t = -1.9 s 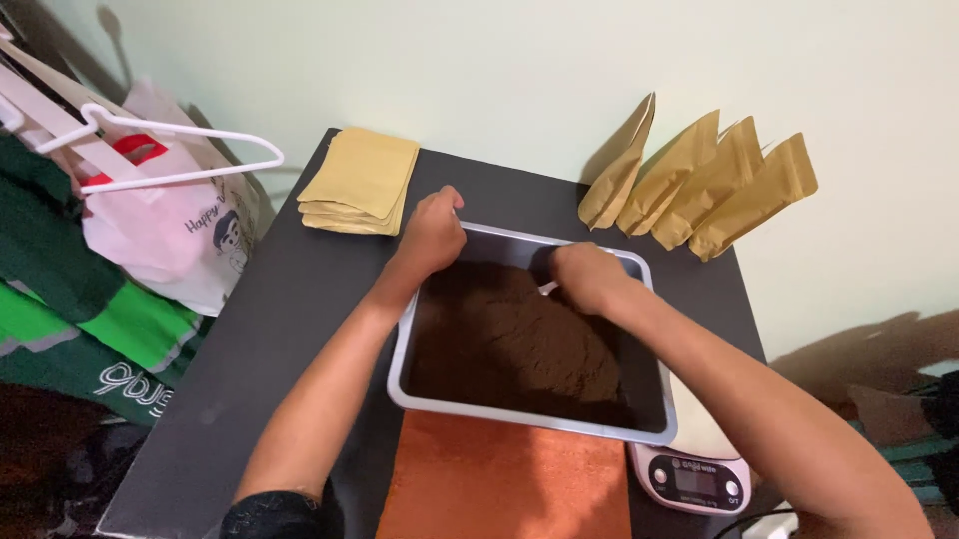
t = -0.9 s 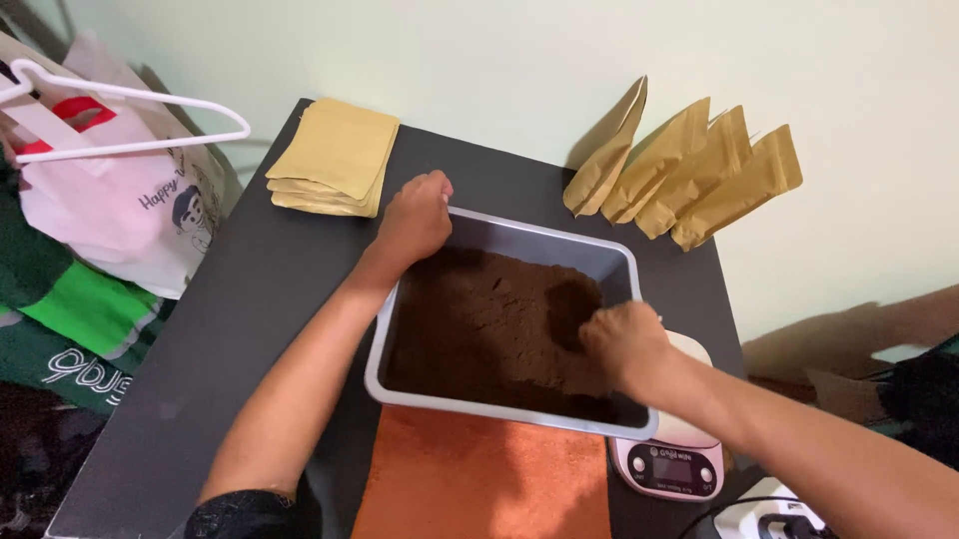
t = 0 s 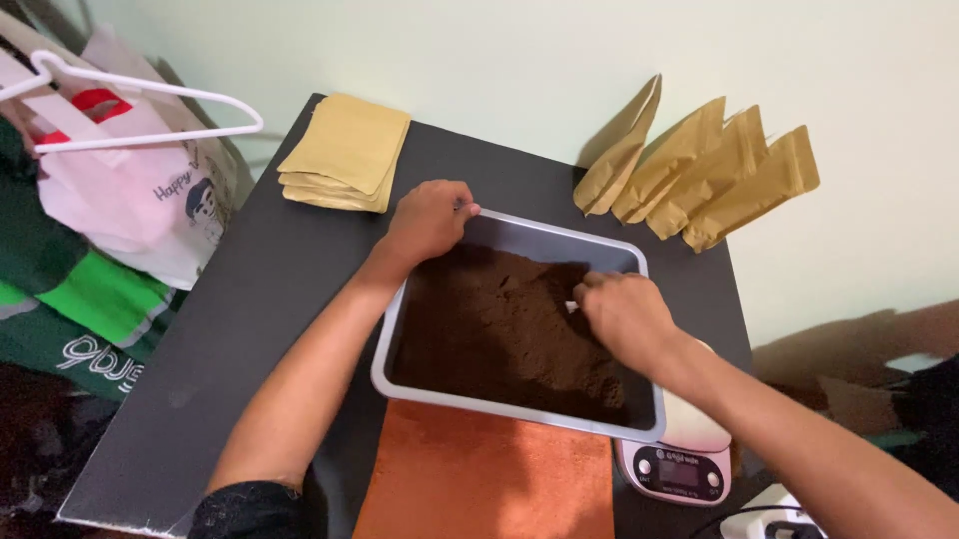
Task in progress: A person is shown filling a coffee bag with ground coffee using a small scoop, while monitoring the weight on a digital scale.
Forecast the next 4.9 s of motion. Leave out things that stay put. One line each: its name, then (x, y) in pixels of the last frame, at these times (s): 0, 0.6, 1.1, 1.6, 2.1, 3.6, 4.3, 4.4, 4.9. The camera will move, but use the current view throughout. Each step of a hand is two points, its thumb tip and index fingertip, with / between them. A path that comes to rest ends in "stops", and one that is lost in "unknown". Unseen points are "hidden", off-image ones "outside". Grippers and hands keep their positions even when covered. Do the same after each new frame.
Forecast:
small white plastic spoon: (572, 305) hidden hidden (476, 267) (460, 255) (448, 346) (472, 372) (480, 361) (511, 354)
left hand: (471, 207)/(468, 209) (471, 207)/(469, 211) (464, 195)/(460, 213) (459, 191)/(456, 206) (456, 185)/(455, 199) (458, 197)/(456, 204) stops
right hand: (590, 299)/(595, 308) (579, 278)/(583, 291) (562, 272)/(565, 282) (486, 263)/(496, 276) (490, 268)/(492, 262) (479, 331)/(487, 345) (501, 345)/(512, 349) (508, 329)/(517, 336) (542, 334)/(548, 347)

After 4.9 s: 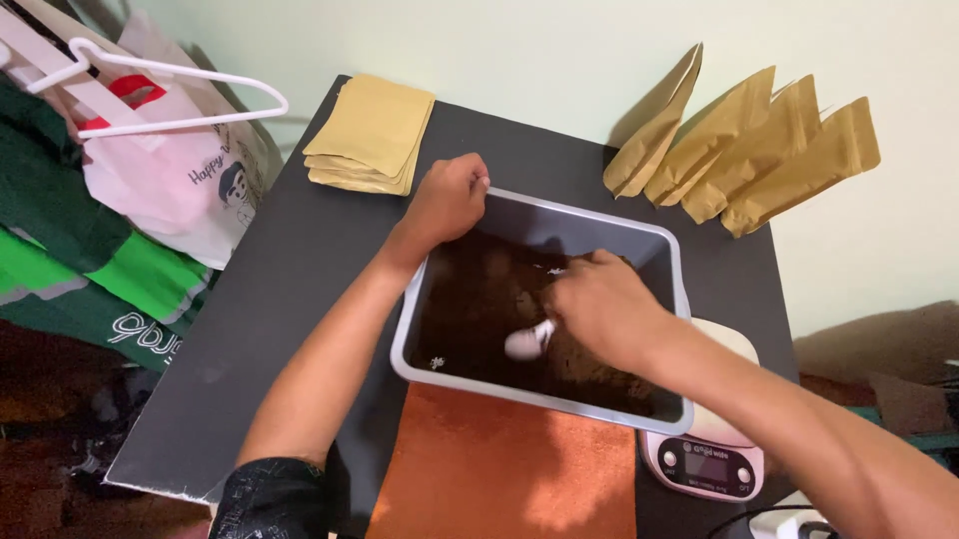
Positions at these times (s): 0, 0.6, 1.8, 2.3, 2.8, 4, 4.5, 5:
small white plastic spoon: (530, 340) (555, 358) (621, 362) (637, 298) (572, 322) (556, 280) (546, 292) (537, 302)
right hand: (563, 320)/(569, 333) (585, 334)/(589, 342) (640, 329)/(642, 335) (664, 291)/(664, 301) (615, 303)/(623, 320) (572, 269)/(586, 285) (601, 271)/(607, 291) (570, 286)/(574, 304)

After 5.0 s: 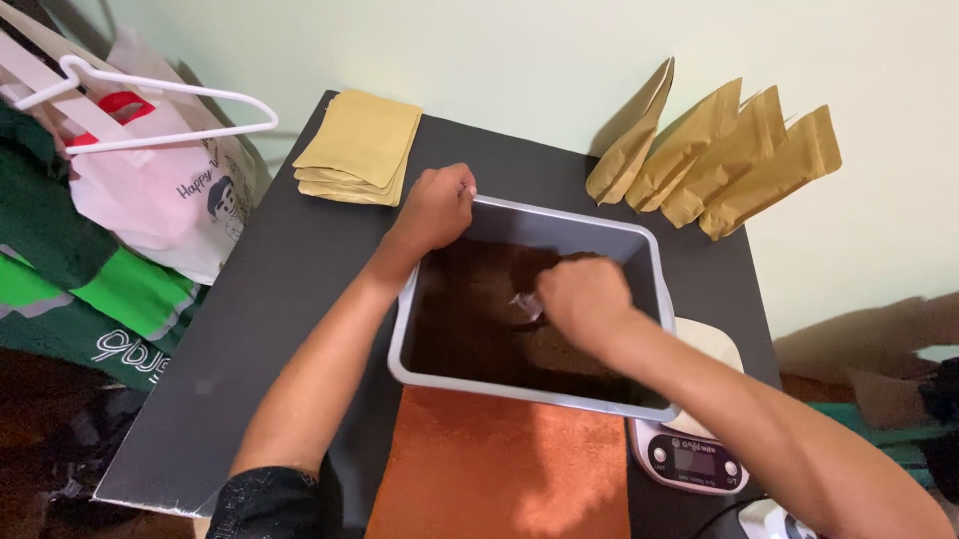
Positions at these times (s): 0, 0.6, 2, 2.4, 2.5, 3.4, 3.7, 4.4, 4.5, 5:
small white plastic spoon: (527, 304) (495, 308) (573, 305) (598, 301) (586, 335) (549, 287) (563, 280) (589, 296) (607, 317) (626, 280)
right hand: (559, 287)/(564, 304) (514, 295)/(522, 311) (614, 287)/(621, 306) (636, 290)/(645, 305) (628, 316)/(640, 331) (581, 274)/(590, 279) (587, 261)/(601, 266) (612, 279)/(618, 293) (631, 290)/(640, 304) (660, 263)/(659, 273)

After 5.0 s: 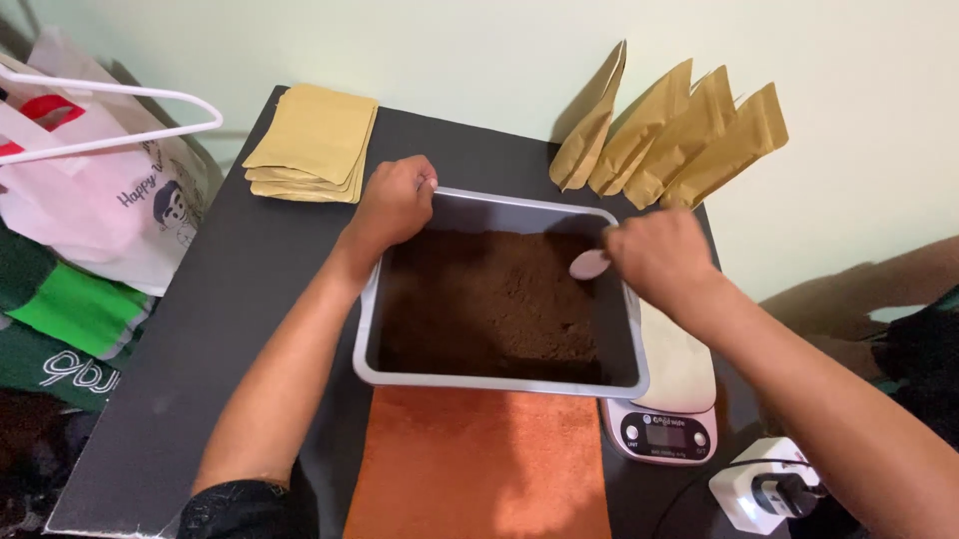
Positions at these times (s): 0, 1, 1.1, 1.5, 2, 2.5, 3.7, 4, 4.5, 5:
small white plastic spoon: (592, 264) (582, 237) (570, 254) (585, 325) (580, 318) (576, 312) (571, 250) (586, 315) (552, 249) (565, 345)
right hand: (623, 245)/(623, 255) (610, 239)/(611, 248) (596, 256)/(597, 262) (612, 314)/(625, 332) (597, 294)/(604, 310) (608, 317)/(614, 331) (596, 261)/(599, 265) (619, 308)/(632, 321) (575, 253)/(579, 262) (597, 311)/(604, 326)

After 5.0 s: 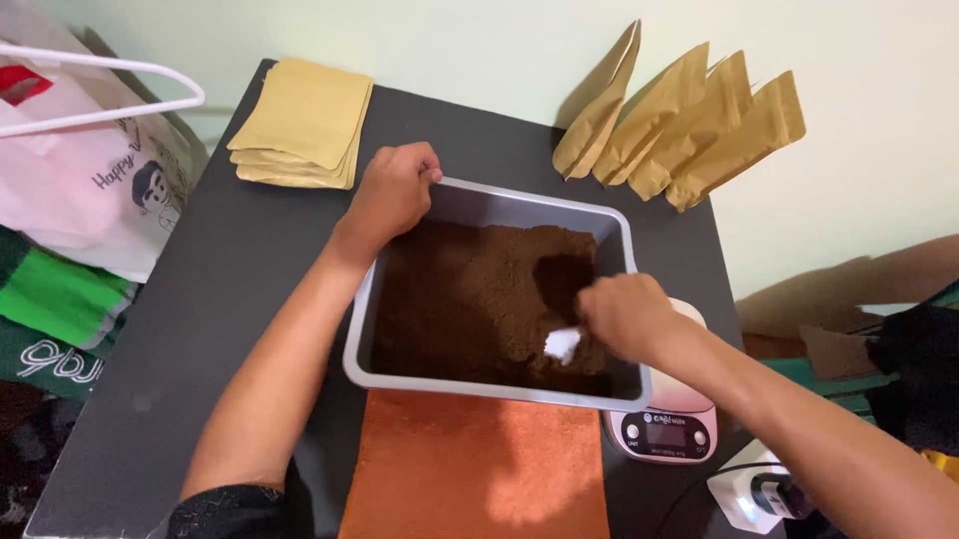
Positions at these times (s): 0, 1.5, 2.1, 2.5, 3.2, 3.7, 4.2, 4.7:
small white plastic spoon: (565, 343) (541, 302) (521, 238) (522, 352) (508, 332) (471, 254) (494, 297) (482, 332)
right hand: (599, 309)/(605, 324) (580, 303)/(580, 307) (544, 248)/(549, 254) (562, 329)/(566, 335) (557, 328)/(556, 327) (505, 270)/(505, 274) (526, 277)/(532, 287) (513, 320)/(524, 321)

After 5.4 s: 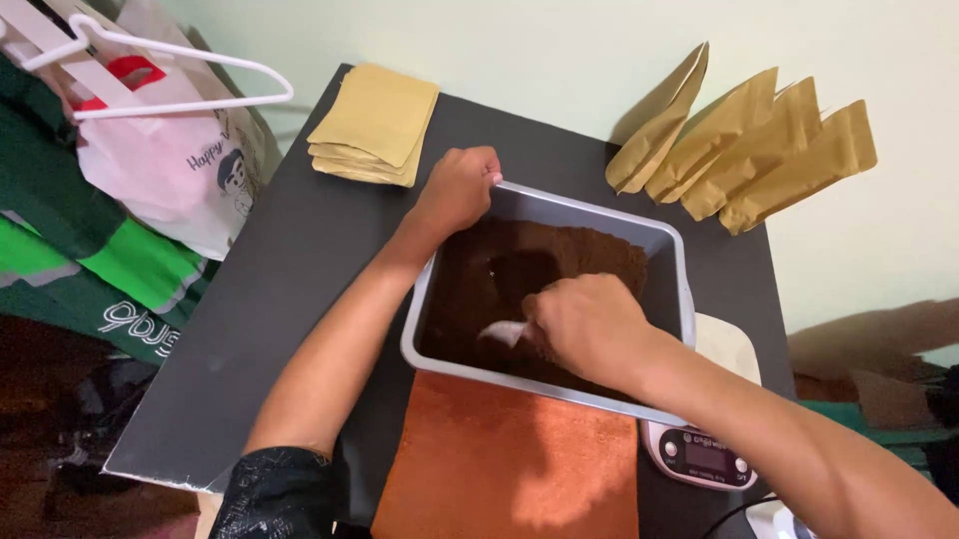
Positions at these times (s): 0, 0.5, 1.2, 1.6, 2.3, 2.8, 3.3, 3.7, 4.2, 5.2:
small white plastic spoon: (508, 331) (484, 261) (468, 259) (490, 307) (479, 312) (489, 252) (478, 290) (476, 304) (474, 322) (528, 243)
right hand: (536, 319)/(549, 330) (512, 276)/(509, 277) (499, 270)/(501, 279) (505, 293)/(517, 298) (504, 295)/(515, 302) (517, 260)/(511, 254) (516, 284)/(519, 295) (515, 227)/(514, 234) (498, 313)/(511, 323) (565, 256)/(565, 248)

